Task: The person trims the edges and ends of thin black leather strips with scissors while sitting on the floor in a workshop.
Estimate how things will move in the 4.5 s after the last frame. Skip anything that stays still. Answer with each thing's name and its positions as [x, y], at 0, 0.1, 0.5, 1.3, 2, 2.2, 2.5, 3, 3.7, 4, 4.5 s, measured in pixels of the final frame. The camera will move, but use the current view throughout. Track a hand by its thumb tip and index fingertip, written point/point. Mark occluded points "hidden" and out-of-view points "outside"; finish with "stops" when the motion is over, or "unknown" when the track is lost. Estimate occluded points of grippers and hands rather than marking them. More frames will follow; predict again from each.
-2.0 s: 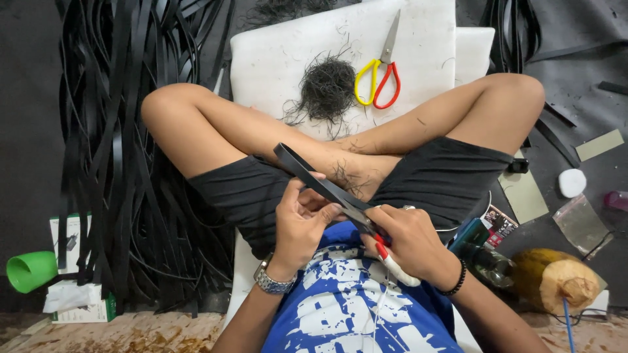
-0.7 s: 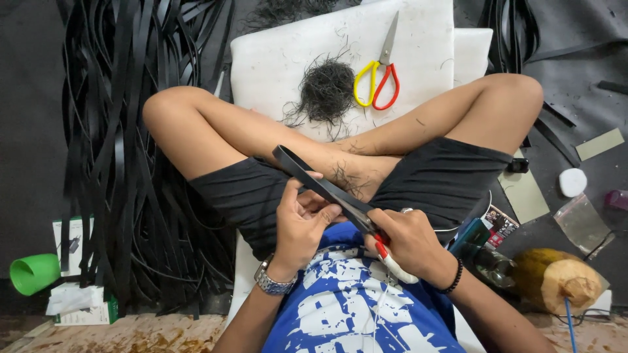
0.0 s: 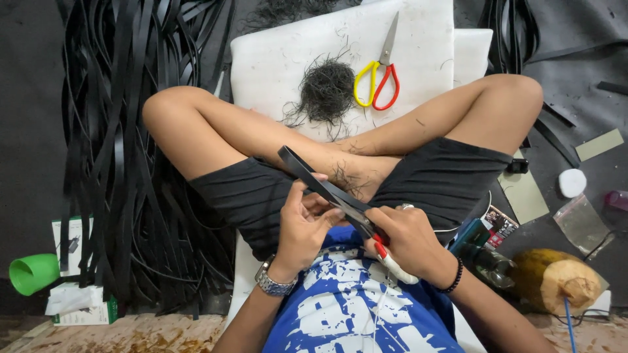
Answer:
black leather strip: [316, 182] [316, 182] [316, 182] [317, 184] [317, 185] [312, 188] [315, 189] [315, 190] [317, 190] [317, 191] [322, 194]
left hand: [342, 208]/[324, 175] [343, 208]/[324, 175] [343, 210]/[326, 175] [345, 213]/[327, 175] [332, 210]/[319, 168] [318, 194]/[310, 171] [331, 200]/[318, 175] [331, 200]/[316, 172] [333, 201]/[318, 172] [333, 202]/[318, 172] [343, 208]/[328, 174]

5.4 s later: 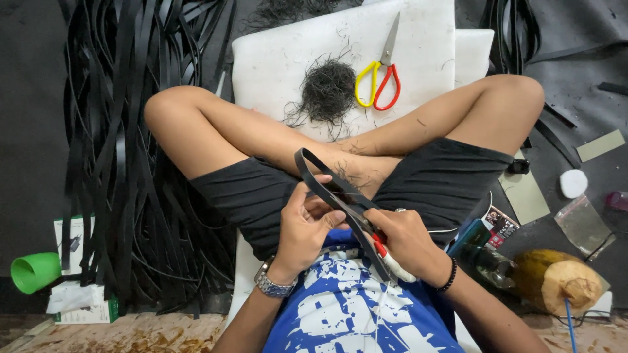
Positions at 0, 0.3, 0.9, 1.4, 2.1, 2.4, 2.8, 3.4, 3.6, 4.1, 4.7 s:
red and white handled scissors: [378, 242] [380, 242] [377, 241] [378, 240] [394, 238] [394, 239] [380, 239] [377, 242] [377, 241] [376, 239] [373, 233]
left hand: [345, 210]/[329, 174] [344, 211]/[328, 173] [353, 217]/[339, 178] [355, 217]/[336, 175] [316, 185]/[306, 158] [311, 184]/[293, 154] [335, 202]/[314, 170] [335, 202]/[316, 173] [334, 203]/[315, 173] [339, 206]/[321, 174] [342, 208]/[324, 175]

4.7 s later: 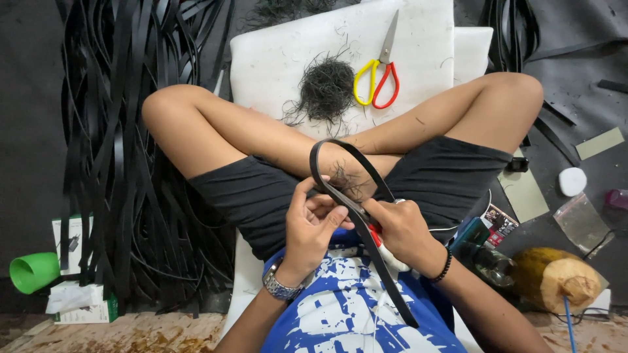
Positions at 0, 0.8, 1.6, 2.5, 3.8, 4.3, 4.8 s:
red and white handled scissors: [373, 233] [405, 227] [380, 241] [378, 236] [402, 218] [379, 236] [382, 241]
left hand: [343, 207]/[324, 175] [324, 190]/[312, 165] [333, 200]/[319, 178] [350, 212]/[333, 183] [309, 180]/[307, 169] [331, 195]/[321, 180] [331, 196]/[320, 181]
right hand: [360, 226]/[369, 223] [377, 223]/[385, 234] [368, 228]/[371, 228] [364, 224]/[375, 226] [381, 206]/[378, 212] [364, 228]/[368, 224] [367, 232]/[373, 225]

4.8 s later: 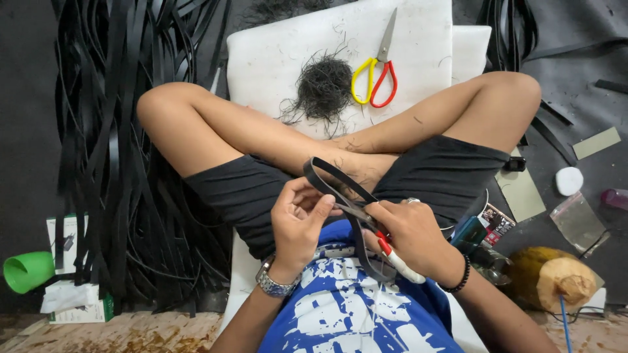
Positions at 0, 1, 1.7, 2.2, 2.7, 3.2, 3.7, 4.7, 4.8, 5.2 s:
black leather strip: [330, 190] [329, 193] [336, 196] [336, 196] [325, 187] [314, 176] [329, 188] [321, 186] stops
red and white handled scissors: [382, 240] [383, 239] [379, 237] [379, 236] [407, 239] [419, 226] [403, 231] [379, 238] stops
left hand: [330, 195]/[319, 180] [331, 198]/[321, 183] [343, 207]/[329, 184] [342, 207]/[328, 183] [310, 179]/[297, 160] [296, 166]/[275, 145] [323, 181]/[319, 165] [333, 197]/[311, 168] stops
right hand: [367, 232]/[373, 224] [369, 229]/[374, 229] [367, 229]/[372, 225] [368, 228]/[373, 225] [377, 231]/[382, 242] [389, 222]/[389, 209] [374, 227]/[376, 227] [365, 228]/[368, 223] [365, 228]/[368, 224] [371, 228]/[373, 225]

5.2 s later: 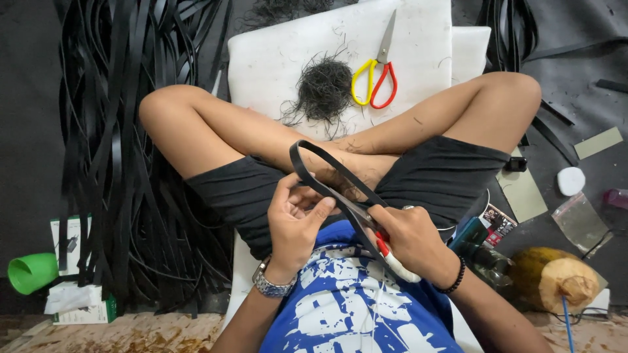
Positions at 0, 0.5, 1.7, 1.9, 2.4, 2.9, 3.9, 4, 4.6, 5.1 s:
black leather strip: [322, 188] [323, 190] [334, 194] [335, 194] [317, 191] [328, 193] [336, 196] [336, 196] [331, 194] [323, 187]
red and white handled scissors: [380, 240] [380, 241] [392, 231] [389, 236] [388, 234] [377, 238] [378, 236] [377, 236] [396, 235] [396, 229]
left hand: [332, 202]/[310, 173] [332, 204]/[311, 175] [346, 212]/[327, 178] [346, 208]/[332, 179] [307, 186]/[294, 167] [336, 201]/[323, 184] [348, 211]/[330, 186] [348, 212]/[330, 186] [319, 183]/[318, 168] [304, 165]/[301, 147]
right hand: [371, 230]/[373, 227] [370, 230]/[369, 226] [368, 221]/[369, 224] [359, 224]/[367, 233] [369, 225]/[374, 214] [367, 227]/[368, 222] [366, 227]/[372, 226] [365, 228]/[371, 228] [368, 229]/[375, 236] [364, 223]/[370, 233]

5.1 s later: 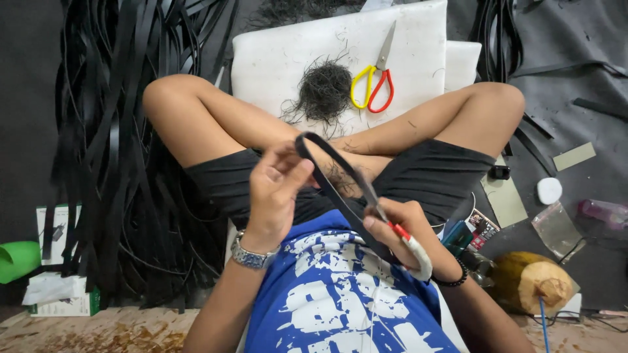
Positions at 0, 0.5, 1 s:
black leather strip: [326, 185] [315, 164] [324, 171]
red and white handled scissors: [396, 228] [382, 234] [383, 239]
left hand: [309, 162]/[305, 145] [320, 176]/[303, 159] [340, 194]/[324, 176]
right hand: [365, 222]/[370, 233] [363, 223]/[369, 219] [371, 225]/[373, 225]

